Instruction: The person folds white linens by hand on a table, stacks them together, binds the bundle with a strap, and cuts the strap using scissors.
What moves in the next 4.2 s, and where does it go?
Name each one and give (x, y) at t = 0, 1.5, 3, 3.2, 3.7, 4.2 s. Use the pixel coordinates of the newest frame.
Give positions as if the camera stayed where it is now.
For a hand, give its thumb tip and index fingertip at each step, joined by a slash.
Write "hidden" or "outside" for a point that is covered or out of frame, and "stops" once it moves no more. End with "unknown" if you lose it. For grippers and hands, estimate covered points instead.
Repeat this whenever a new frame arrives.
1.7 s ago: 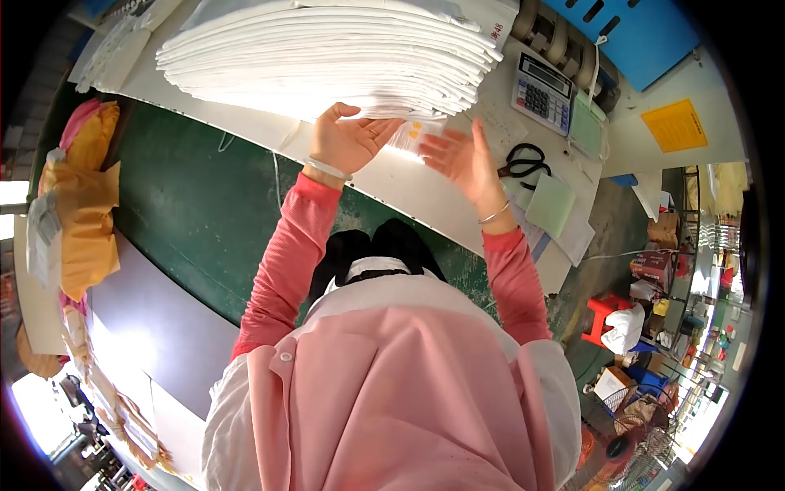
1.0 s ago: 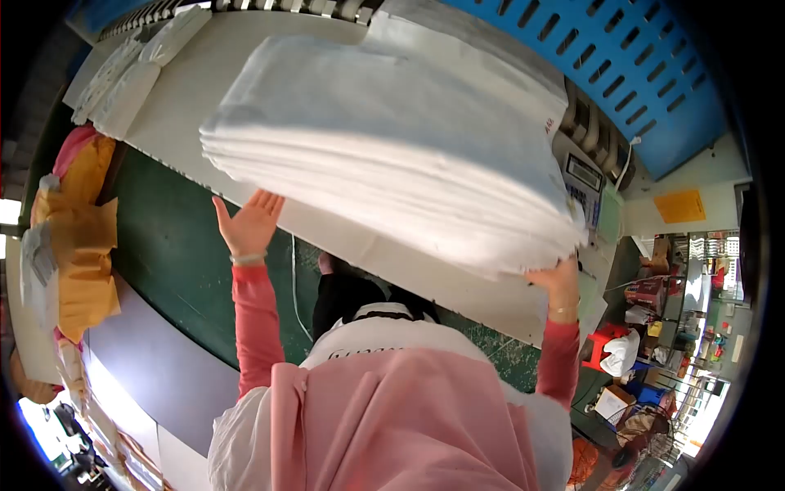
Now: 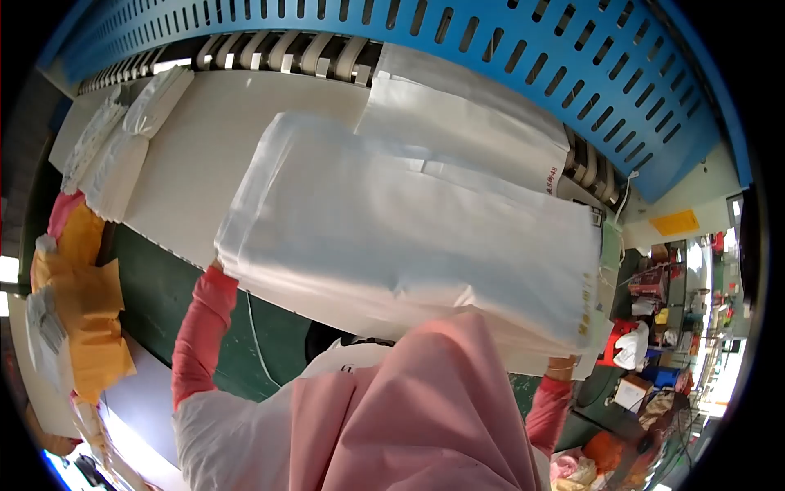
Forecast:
tall stack of folded white linens: (411, 239) (208, 159) stops
short stack of yellow-printed white linens: hidden (401, 249) (383, 242) (394, 244) (412, 249) (421, 250)
left hand: (242, 226)/(243, 221) (253, 252)/(276, 251) (286, 248)/(291, 226) (294, 238)/(295, 216) (314, 222)/(312, 209) (320, 215)/(318, 203)
right hand: (567, 321)/(563, 310) (473, 291)/(492, 267) (316, 256)/(314, 221) (332, 240)/(324, 216) (350, 228)/(347, 211) (345, 222)/(349, 204)

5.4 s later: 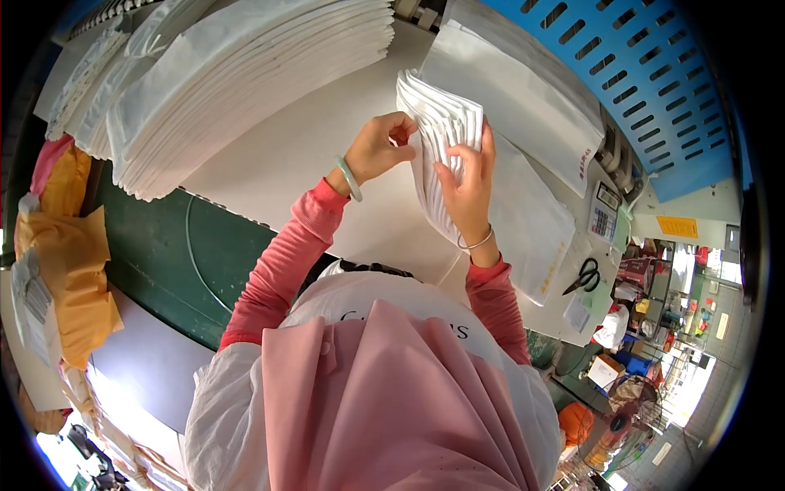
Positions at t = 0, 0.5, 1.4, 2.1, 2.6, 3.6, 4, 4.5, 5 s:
short stack of yellow-printed white linens: (500, 206) (502, 205) (495, 205) (446, 193) (442, 230) stops
plain white folded linen: (531, 59) (531, 59) (531, 59) (531, 59) (531, 59) (531, 59) (531, 72) (485, 135) (469, 130)
left hand: (412, 153)/(411, 139) (414, 150)/(411, 138) (400, 152)/(393, 137) (365, 162)/(348, 140) (406, 97)/(391, 78) (422, 48)/(415, 39) (460, 22)/(441, 16) (356, 112)/(349, 86) (315, 108)/(317, 102)
right hand: (445, 161)/(454, 149) (441, 160)/(442, 145) (425, 171)/(427, 140) (453, 202)/(457, 178) (577, 220)/(582, 218) (589, 144)/(590, 146) (607, 128)/(609, 132) (566, 202)/(573, 192) (568, 204)/(574, 201)

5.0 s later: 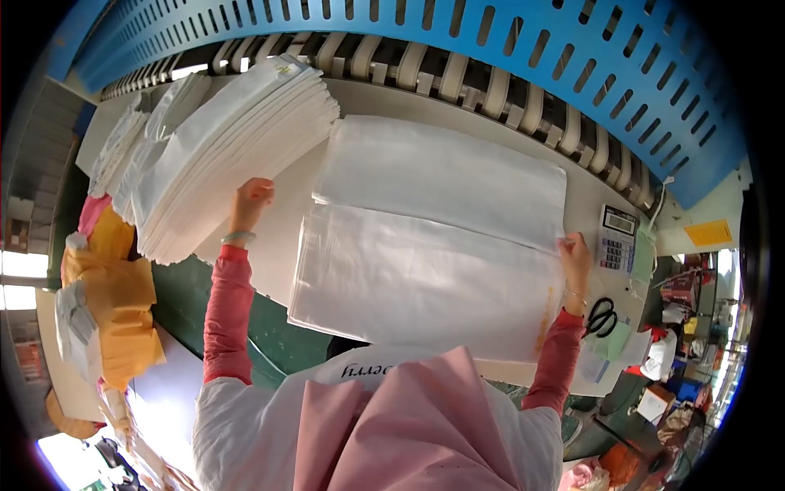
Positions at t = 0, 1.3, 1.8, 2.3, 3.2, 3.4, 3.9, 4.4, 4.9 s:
white linen with red lettering: (486, 141) (486, 141) hidden hidden hidden (437, 181) (403, 212) (414, 211) (362, 219)
plain white folded linen: (442, 180) (437, 174) (436, 177) (442, 174) (426, 176) (420, 171) (386, 208) (398, 199) (400, 205)
white linen with gold logo: hidden (483, 103) (483, 103) (483, 103) (483, 103) (483, 103) (483, 103) (483, 103) (488, 120)
left hand: (271, 192)/(274, 186) (327, 177)/(324, 178) (325, 179)/(317, 176) (327, 191)/(309, 202) (329, 190)/(321, 200) (326, 165)/(323, 169) (283, 235)/(281, 243) (325, 161)/(317, 152) (430, 135)/(445, 125)
right hand: (560, 242)/(570, 236) (556, 236)/(559, 231) (556, 238)/(562, 234) (554, 238)/(564, 250) (554, 234)/(559, 243) (569, 216)/(570, 215) (539, 244)/(545, 250) (542, 239)/(552, 239) (529, 219)/(539, 206)

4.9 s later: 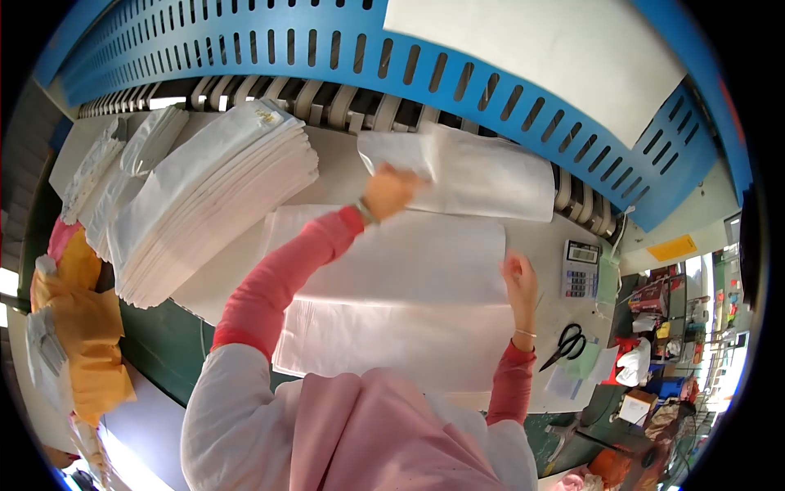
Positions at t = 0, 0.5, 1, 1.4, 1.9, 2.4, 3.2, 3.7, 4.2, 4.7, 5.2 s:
plain white folded linen: (392, 255) (392, 255) (341, 262) (175, 378) (59, 182) (37, 215) stops
white linen with gold logo: (460, 172) (452, 225) (508, 261) (577, 333) (534, 182) (226, 50) (273, 199) (251, 196) (182, 154) (91, 211) (98, 187)
left hand: (407, 190)/(422, 181) (381, 274)/(396, 247) (264, 282)/(252, 277) (181, 160)/(174, 144) unknown
right hand: (499, 265)/(508, 251) (499, 281)/(508, 270) (583, 326)/(598, 316) (617, 339)/(647, 330) outside unknown

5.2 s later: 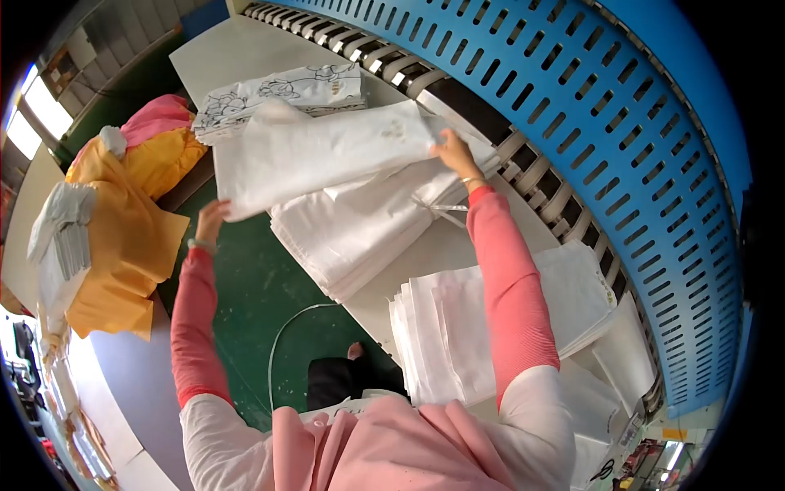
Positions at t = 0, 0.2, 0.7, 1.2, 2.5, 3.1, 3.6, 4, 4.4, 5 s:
white linen with red lettering: (589, 399) (589, 399) (589, 399) (589, 399) (551, 290) (540, 293) stops
white linen with gold logo: (325, 153) (358, 165) stops
plain white folded linen: (626, 350) (626, 350) (626, 350) (626, 350) (626, 350) (616, 343) (605, 359) (585, 423) (554, 436) (552, 442)
left hand: (224, 210)/(229, 200) (228, 236)/(229, 229) (311, 212)/(318, 197) (545, 423)/(538, 418) (455, 390)/(448, 364) (592, 388)/(591, 371) (607, 388)/(611, 377) (592, 443)/(593, 443) (526, 463)/(530, 463) (529, 466)/(537, 458)
right hand: (430, 146)/(441, 133) (472, 179)/(474, 164) (607, 394)/(611, 387) (614, 442)/(610, 444) (619, 304)/(619, 296) (619, 383)/(629, 380) (632, 407)/(631, 405) (647, 454)/(648, 450) (593, 479)/(591, 482) (596, 487)/(601, 488)

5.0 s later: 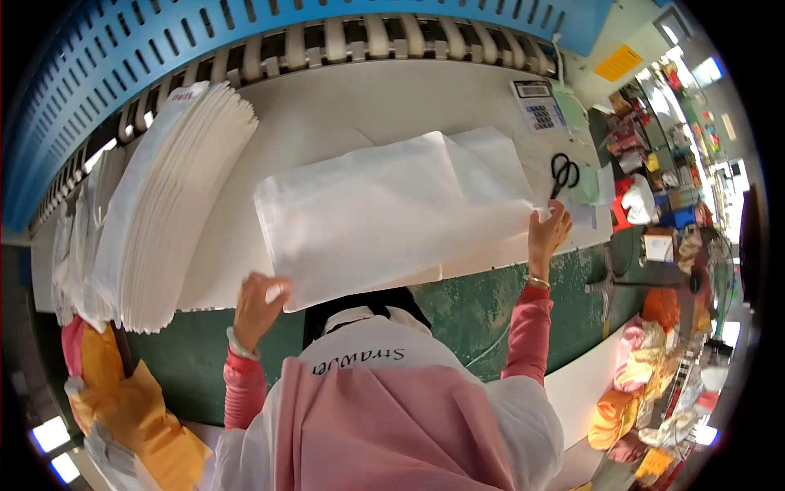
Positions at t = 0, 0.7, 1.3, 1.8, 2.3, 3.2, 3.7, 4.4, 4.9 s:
plain white folded linen: (399, 218) (401, 202) stops
thin white binding strap: hidden hidden (438, 267) (446, 279) (438, 298) (457, 262) (450, 277) (452, 268) (458, 267)
left hand: (285, 295)/(288, 278) (332, 151)/(323, 160) (394, 112)/(395, 113) (484, 253)/(476, 251) (449, 282)/(451, 267) (454, 260)/(446, 260) (448, 266)/(448, 270) (441, 262)/(437, 260) (452, 267)/(457, 270)
right hand: (544, 210)/(554, 205) (528, 186)/(535, 175) (423, 285)/(427, 267) (464, 293)/(454, 302) (469, 280)/(462, 283) (467, 268)/(465, 257) (450, 289)/(453, 287) (457, 271)/(457, 279) (455, 272)/(463, 288)

